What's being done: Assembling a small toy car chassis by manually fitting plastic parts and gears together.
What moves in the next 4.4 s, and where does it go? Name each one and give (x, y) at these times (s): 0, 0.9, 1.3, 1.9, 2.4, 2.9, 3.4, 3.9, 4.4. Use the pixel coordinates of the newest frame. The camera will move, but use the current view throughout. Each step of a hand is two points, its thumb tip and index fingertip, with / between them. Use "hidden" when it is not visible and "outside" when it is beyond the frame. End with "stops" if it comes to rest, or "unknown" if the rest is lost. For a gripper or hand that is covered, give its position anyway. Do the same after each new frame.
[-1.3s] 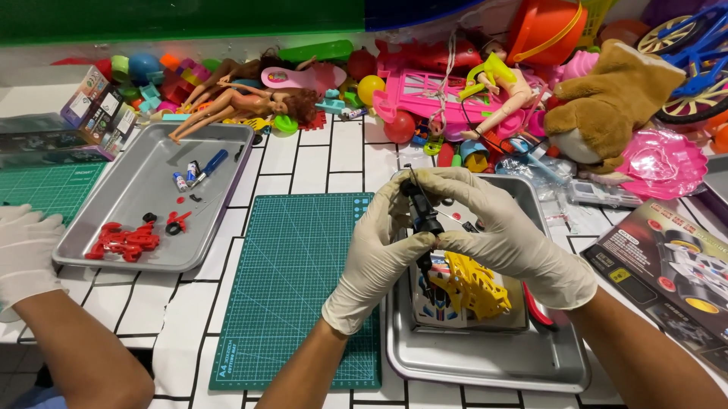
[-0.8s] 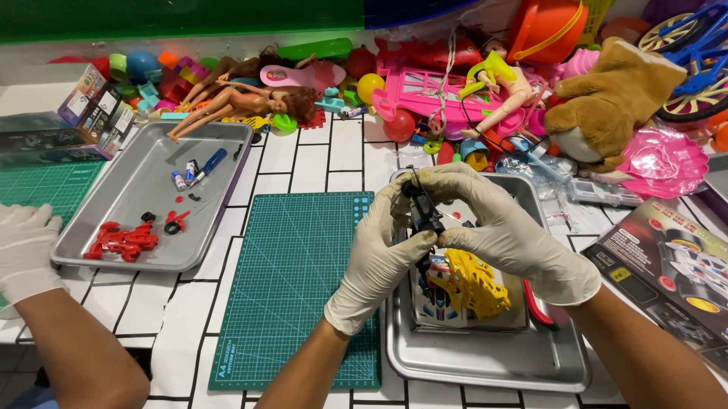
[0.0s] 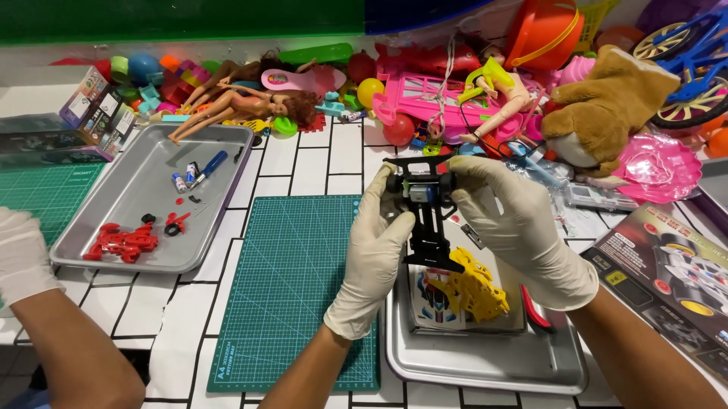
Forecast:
left hand: (414, 212)/(389, 166) (416, 210)/(420, 216) (417, 213)/(422, 207) (413, 215)/(420, 206) (419, 215)/(427, 205) (404, 221)/(410, 210) (415, 212)/(417, 198) (413, 212)/(397, 177) (405, 212)/(389, 173)
right hand: (448, 189)/(449, 162) (447, 186)/(454, 160) (442, 198)/(455, 143) (467, 171)/(448, 174) (464, 174)/(453, 165) (458, 194)/(444, 182) (447, 188)/(441, 178) (444, 196)/(445, 179) (448, 198)/(445, 179)

